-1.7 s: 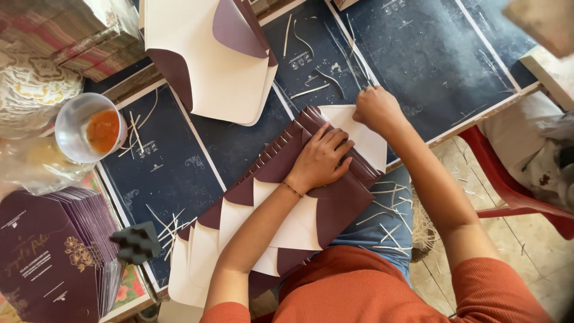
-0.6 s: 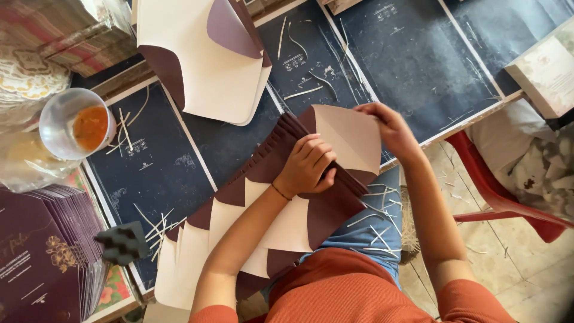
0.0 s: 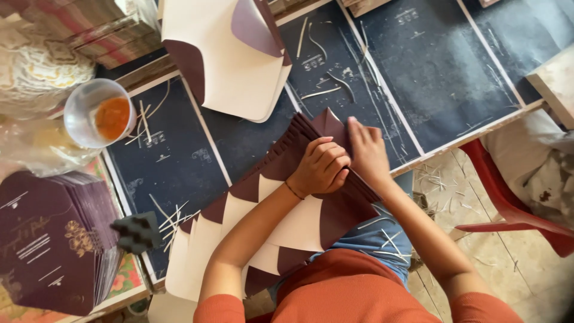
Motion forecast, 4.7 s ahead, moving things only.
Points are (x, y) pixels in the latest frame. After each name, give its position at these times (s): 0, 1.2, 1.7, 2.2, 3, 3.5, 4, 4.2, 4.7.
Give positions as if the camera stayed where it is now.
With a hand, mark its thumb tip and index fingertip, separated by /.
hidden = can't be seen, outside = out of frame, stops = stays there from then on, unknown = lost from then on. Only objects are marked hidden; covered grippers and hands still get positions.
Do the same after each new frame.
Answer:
stack of assembled maroon envelopes with gold emblem: (278, 214) (262, 223) (279, 209) (296, 174) (151, 210) (266, 183) (245, 157) (241, 150) (260, 193)
red stick tool: hidden hidden hidden hidden (312, 157) (356, 127) stops
flat blade with dark patterned wrapping: hidden (316, 158) hidden hidden (307, 148) (306, 133) stops
left hand: (348, 172)/(348, 159) outside (204, 246)/(185, 235) (190, 245)/(172, 221) (177, 253)/(157, 255) (244, 216)/(228, 211) (227, 184)/(197, 169) (231, 199)/(190, 173) (251, 232)/(238, 212)
right hand: (347, 148)/(351, 118) (298, 212)/(297, 175) (324, 201)/(329, 168) (325, 181)/(332, 168) (299, 200)/(288, 183) (302, 190)/(325, 123) (271, 167)/(286, 138) (279, 174)/(300, 133) (300, 196)/(298, 156)

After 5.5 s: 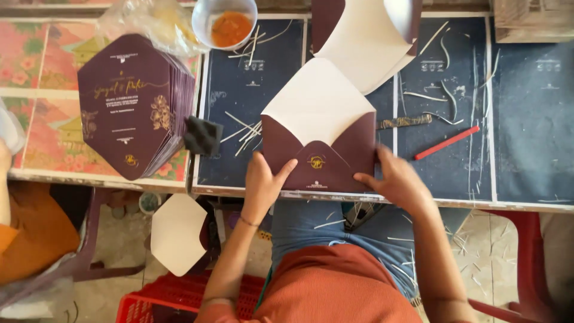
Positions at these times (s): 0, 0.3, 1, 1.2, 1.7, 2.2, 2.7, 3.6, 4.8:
stack of assembled maroon envelopes with gold emblem: (318, 135) (306, 134) (318, 132) (317, 131) (294, 153) outside hidden hidden hidden
stack of unfolded maroon and cream envelope blanks: (366, 36) (366, 36) (366, 36) (366, 36) (366, 36) (366, 36) (366, 36) (381, 6) (384, 26)
red stick tool: (447, 143) (447, 143) (447, 143) (447, 143) (447, 143) (447, 143) (447, 143) (511, 139) (524, 127)
flat blade with dark patterned wrapping: (404, 121) (404, 121) (404, 121) (404, 121) (404, 121) (404, 121) (404, 121) (461, 110) hidden
left hand: (295, 162)/(266, 157) (295, 160)/(267, 160) (307, 150)/(310, 132) (277, 156)/(270, 167) (271, 168)/(254, 156) outside (136, 288)/(93, 299) (402, 35)/outside (302, 23)/outside
right hand: (355, 179)/(373, 153) (317, 144)/(344, 100) (339, 142)/(351, 114) (358, 138)/(361, 120) (382, 123)/(376, 113) (377, 129)/(372, 129) (394, 128)/(389, 118) (463, 126)/(477, 110) (416, 29)/outside

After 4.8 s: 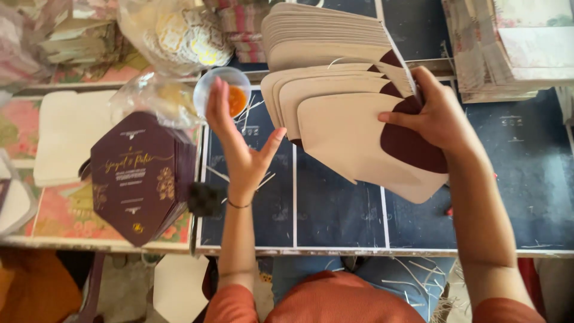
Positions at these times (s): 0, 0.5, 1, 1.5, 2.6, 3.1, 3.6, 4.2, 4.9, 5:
stack of unfolded maroon and cream envelope blanks: (354, 112) (320, 182) (346, 193) (361, 184) (350, 183) (348, 190) (339, 187) (344, 185) (331, 185) (329, 185)
left hand: (282, 127)/(221, 88) (314, 190)/(265, 123) (324, 203)/(302, 133) (328, 201)/(309, 129) (301, 180)/(304, 115) (320, 196)/(306, 130) (314, 177)/(304, 148) (328, 187)/(311, 157) (329, 184)/(299, 131) (326, 187)/(300, 130)
right hand: (380, 118)/(399, 90) (350, 195)/(342, 136) (321, 193)/(317, 152) (411, 206)/(409, 123) (376, 184)/(385, 142) (363, 227)/(396, 147) (364, 189)/(379, 163) (365, 187)/(371, 156) (339, 189)/(340, 155) (337, 189)/(339, 163)

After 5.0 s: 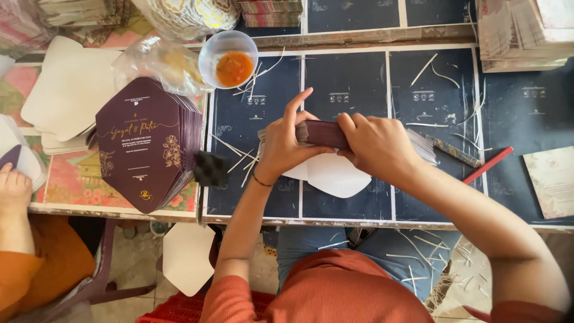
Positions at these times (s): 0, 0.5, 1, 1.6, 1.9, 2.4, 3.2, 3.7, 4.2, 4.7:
stack of unfolded maroon and cream envelope blanks: (339, 145) (316, 144) (335, 164) (339, 156) (354, 75) (358, 60) (350, 68) (351, 73) (353, 75) (353, 86)
red stick tool: (488, 166) (488, 166) (488, 166) (488, 166) (488, 166) (488, 166) (484, 165) outside (394, 21) (369, 23)
left hand: (334, 152)/(309, 90) (290, 103)/(279, 78) (330, 108)/(328, 93) (324, 117)/(321, 98) (348, 19)/outside (363, 7)/outside (370, 83)/(361, 63) (373, 88)/(363, 69) (372, 102)/(363, 79) (369, 116)/(360, 94)
right hand: (344, 157)/(349, 129) (347, 150)/(362, 132) (325, 162)/(336, 131) (327, 171)/(342, 141) (337, 87)/(361, 59) (338, 75)/(364, 48) (480, 169)/(491, 176) outside/(374, 6) (381, 21)/(388, 29) (397, 54)/(393, 29)

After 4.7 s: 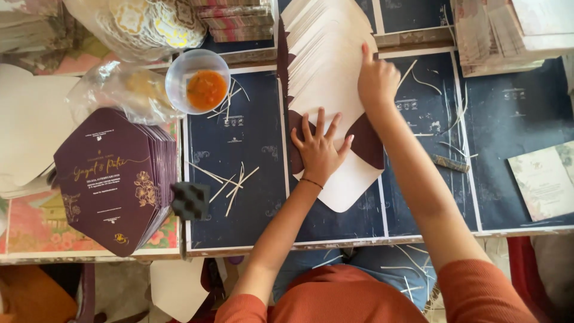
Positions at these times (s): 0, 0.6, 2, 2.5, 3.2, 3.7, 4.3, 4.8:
stack of unfolded maroon and cream envelope blanks: (332, 103) (330, 116) (337, 124) (331, 142) (331, 151) (319, 174) (338, 173) (326, 185)
red stick tool: (343, 38) (313, 42) (358, 71) (366, 65) (312, 52) (333, 97) (360, 156) (429, 187)
left hand: (351, 135)/(340, 113) (347, 153)/(336, 131) (353, 187)/(339, 163) (348, 197)/(337, 173) (347, 207)/(335, 183) (344, 219)/(330, 194) (365, 210)/(350, 187) (346, 228)/(333, 202)
right hand: (375, 67)/(368, 41) (324, 49)/(317, 35) (369, 84)/(358, 67) (369, 80)/(367, 70) (331, 66)/(318, 60) unknown

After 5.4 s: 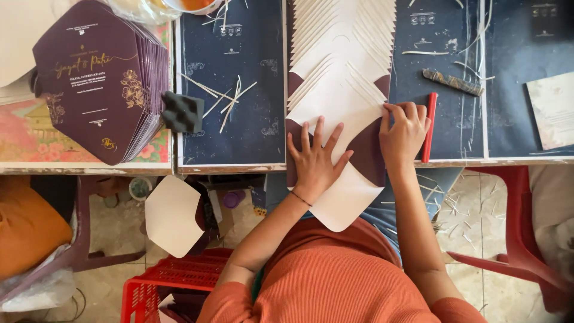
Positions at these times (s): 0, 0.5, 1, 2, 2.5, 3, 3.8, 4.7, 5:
stack of unfolded maroon and cream envelope blanks: (339, 99) (339, 100) (340, 101) (339, 104) (341, 101) (339, 89) (340, 80) stops
right hand: (384, 112)/(386, 110) (378, 107)/(380, 100) (382, 107)/(379, 100) (373, 105)/(378, 94) (369, 87)/(376, 85) (374, 70)/(382, 69) (376, 68)/(388, 61) (377, 66)/(383, 59) (385, 61)/(391, 58)

